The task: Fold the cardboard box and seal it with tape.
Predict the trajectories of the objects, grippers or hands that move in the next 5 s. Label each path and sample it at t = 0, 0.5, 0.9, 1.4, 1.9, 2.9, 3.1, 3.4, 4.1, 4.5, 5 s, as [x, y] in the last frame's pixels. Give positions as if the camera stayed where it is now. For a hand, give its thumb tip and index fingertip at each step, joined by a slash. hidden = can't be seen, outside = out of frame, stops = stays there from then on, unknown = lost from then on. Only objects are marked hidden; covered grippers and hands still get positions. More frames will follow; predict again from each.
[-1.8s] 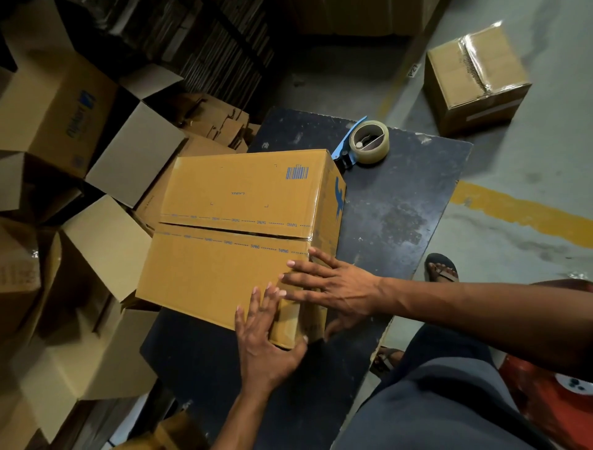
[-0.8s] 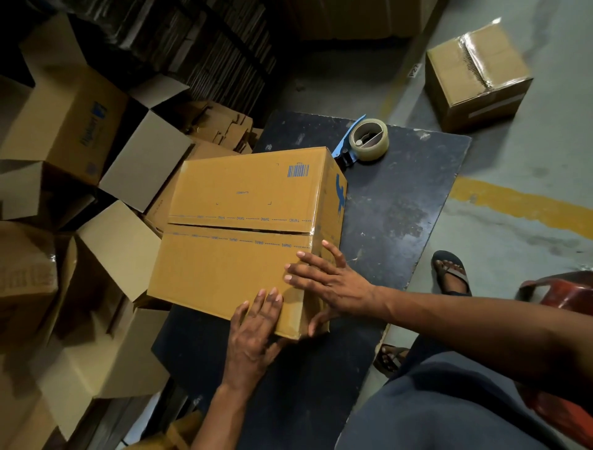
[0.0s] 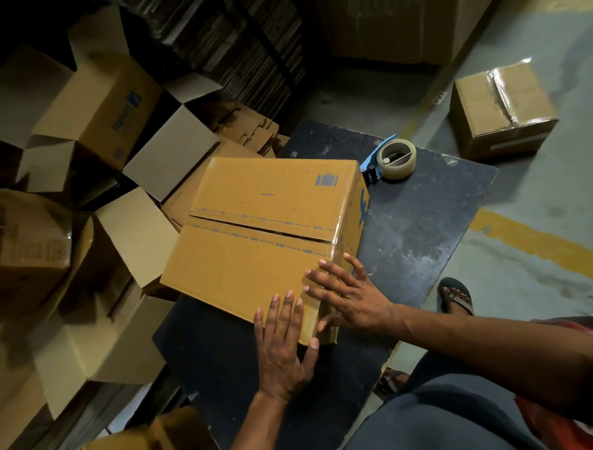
brown cardboard box with blue print: [267, 239] [268, 242] [279, 245] [277, 276] [272, 311] [261, 307] [265, 303] [262, 259] [254, 249] [254, 242] [251, 237]
blue tape dispenser with clear tape roll: [391, 160] [391, 160] [391, 160] [391, 160] [391, 160] [391, 160] [391, 160] [391, 160] [388, 163] [392, 182] [353, 213]
left hand: [314, 333]/[297, 297] [291, 302]/[285, 289] [256, 272]/[227, 273] [223, 287]/[205, 289] [301, 255]/[268, 266] [280, 279]/[256, 288] [338, 253]/[282, 260] [332, 282]/[291, 250] [325, 236]/[295, 225] [339, 211]/[340, 221] [310, 230]/[336, 232]
right hand: [317, 319]/[307, 279] [312, 304]/[304, 273] [294, 189]/[295, 173] [305, 244]/[314, 235] [258, 211]/[254, 187] [257, 217]/[254, 199] [270, 221]/[262, 197] [313, 204]/[317, 176] [389, 159]/[380, 156] [401, 177]/[392, 171] [381, 208]/[337, 212]

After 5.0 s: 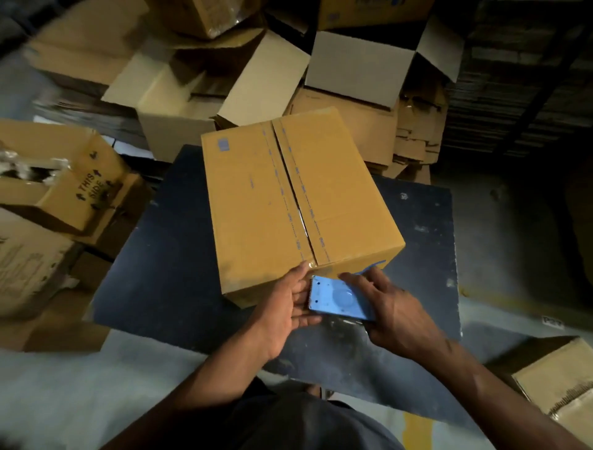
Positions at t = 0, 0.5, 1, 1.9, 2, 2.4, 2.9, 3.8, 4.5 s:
brown cardboard box with blue print: [298, 204] [298, 204] [298, 204] [298, 204] [298, 204] [298, 204] [292, 193] [292, 200] [291, 202]
blue tape dispenser with clear tape roll: [341, 299] [228, 288] [252, 287] [232, 290] [231, 291] [227, 295] [228, 292] [290, 265] [362, 250]
left hand: [307, 263]/[321, 284] [213, 281]/[219, 282] [202, 296]/[203, 301] [222, 297]/[226, 298] [222, 297]/[227, 298] [217, 297]/[215, 312] [241, 293]/[245, 274] stops
right hand: [362, 322]/[341, 279] [272, 301]/[247, 255] [299, 290]/[270, 252] [290, 289]/[266, 254] [291, 291]/[265, 255] [292, 294]/[265, 256] [290, 288]/[248, 273] [344, 263]/[296, 253] [392, 241]/[339, 237]

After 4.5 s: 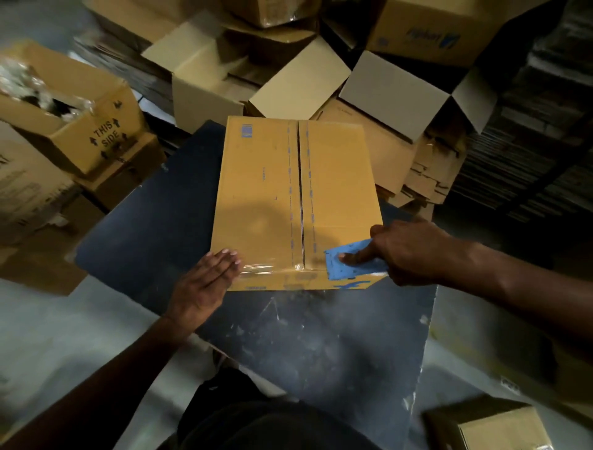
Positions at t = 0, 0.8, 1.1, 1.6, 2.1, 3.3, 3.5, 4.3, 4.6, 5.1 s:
brown cardboard box with blue print: [296, 202] [298, 203] [295, 204] [296, 207] [298, 211] [322, 204] [324, 201] [315, 207] [293, 198] [296, 203]
blue tape dispenser with clear tape roll: [352, 261] [347, 271] [354, 271] [399, 271] [413, 269] [424, 297] [425, 309] [401, 305] [411, 310] [411, 310]
left hand: [229, 272]/[236, 257] [320, 303]/[309, 258] [324, 308]/[316, 266] [337, 307]/[321, 270] [381, 305]/[371, 259] [414, 302]/[390, 271] [418, 302]/[392, 278] [420, 281]/[397, 269] [406, 258]/[384, 258] [402, 258]/[379, 259]
right hand: [381, 264]/[333, 246] [369, 275]/[337, 260] [379, 273]/[345, 257] [426, 274]/[393, 259] [448, 274]/[410, 258] [443, 295]/[429, 283] [446, 304]/[420, 288] [420, 301]/[415, 285] [384, 302]/[403, 274] [330, 278]/[382, 278]

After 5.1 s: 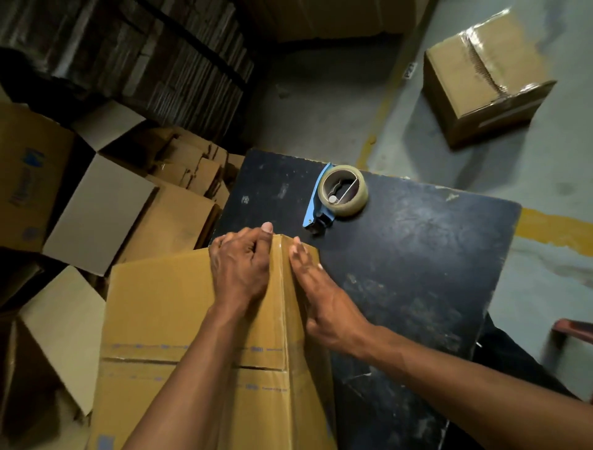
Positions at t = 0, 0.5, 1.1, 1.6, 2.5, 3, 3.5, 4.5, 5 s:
brown cardboard box with blue print: [213, 353] [214, 335] [217, 325] [218, 331] [214, 347] [190, 386] [189, 398] [199, 391] [196, 392]
left hand: [263, 224]/[271, 248] [263, 224]/[275, 244] [262, 225]/[271, 240] [262, 223]/[275, 240] [258, 224]/[270, 237] [253, 302]/[239, 270] outside outside outside
right hand: [303, 312]/[294, 246] [296, 302]/[294, 242] [269, 226]/[273, 237] [287, 241]/[280, 234] [279, 274]/[271, 216] [272, 311]/[264, 228] [300, 390]/[253, 321] outside/[252, 414] outside/[251, 431]

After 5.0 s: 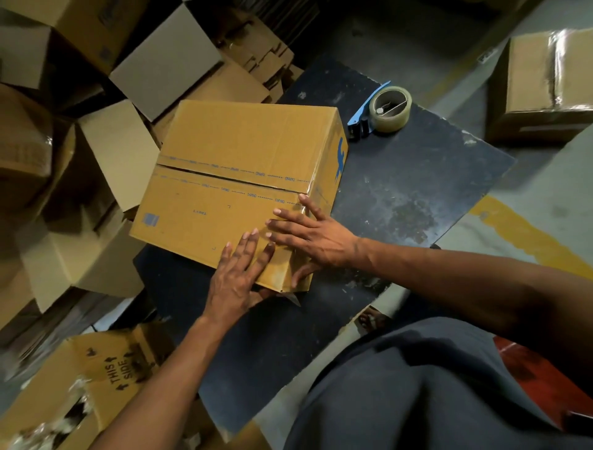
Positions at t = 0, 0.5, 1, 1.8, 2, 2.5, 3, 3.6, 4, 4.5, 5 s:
brown cardboard box with blue print: [243, 187] [243, 187] [244, 187] [241, 193] [238, 194] [235, 195] [233, 196] [233, 198] [257, 236] [233, 231] outside
left hand: [273, 288]/[266, 240] [290, 288]/[270, 244] [292, 280]/[268, 248] [282, 290]/[261, 250] [288, 293]/[260, 250] [287, 276]/[273, 255] [280, 275]/[273, 255] [204, 237]/[179, 248] [191, 286]/[165, 296] [156, 259]/[150, 272] outside
right hand: [292, 276]/[270, 225] [308, 277]/[271, 230] [291, 284]/[271, 224] [288, 275]/[271, 232] [287, 281]/[269, 233] [286, 265]/[270, 242] [288, 267]/[272, 242] [260, 140]/[269, 93] [287, 196]/[311, 155] [235, 157]/[268, 126] outside

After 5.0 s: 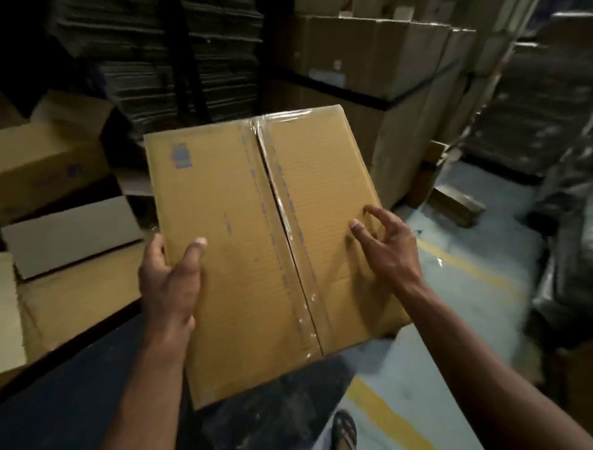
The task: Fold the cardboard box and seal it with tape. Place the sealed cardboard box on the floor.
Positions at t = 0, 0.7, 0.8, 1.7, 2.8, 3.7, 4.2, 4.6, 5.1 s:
brown cardboard box with blue print: [278, 246] [476, 261] [478, 270] [449, 313] hidden hidden hidden hidden hidden
open cardboard box with pale flaps: [7, 311] [7, 311] [7, 311] [7, 311] [7, 311] outside outside [32, 406] [113, 415]
left hand: [199, 235]/[175, 225] [448, 241]/[436, 248] [452, 251]/[441, 257] [433, 325]/[424, 313] [221, 259]/[212, 257] outside outside [164, 347]/[156, 342] outside
right hand: [350, 221]/[364, 204] [516, 259]/[512, 267] [503, 273]/[508, 278] [463, 324]/[467, 329] [259, 244]/[252, 239] outside [6, 242]/[18, 240] [142, 311]/[143, 296] [175, 354]/[179, 322]

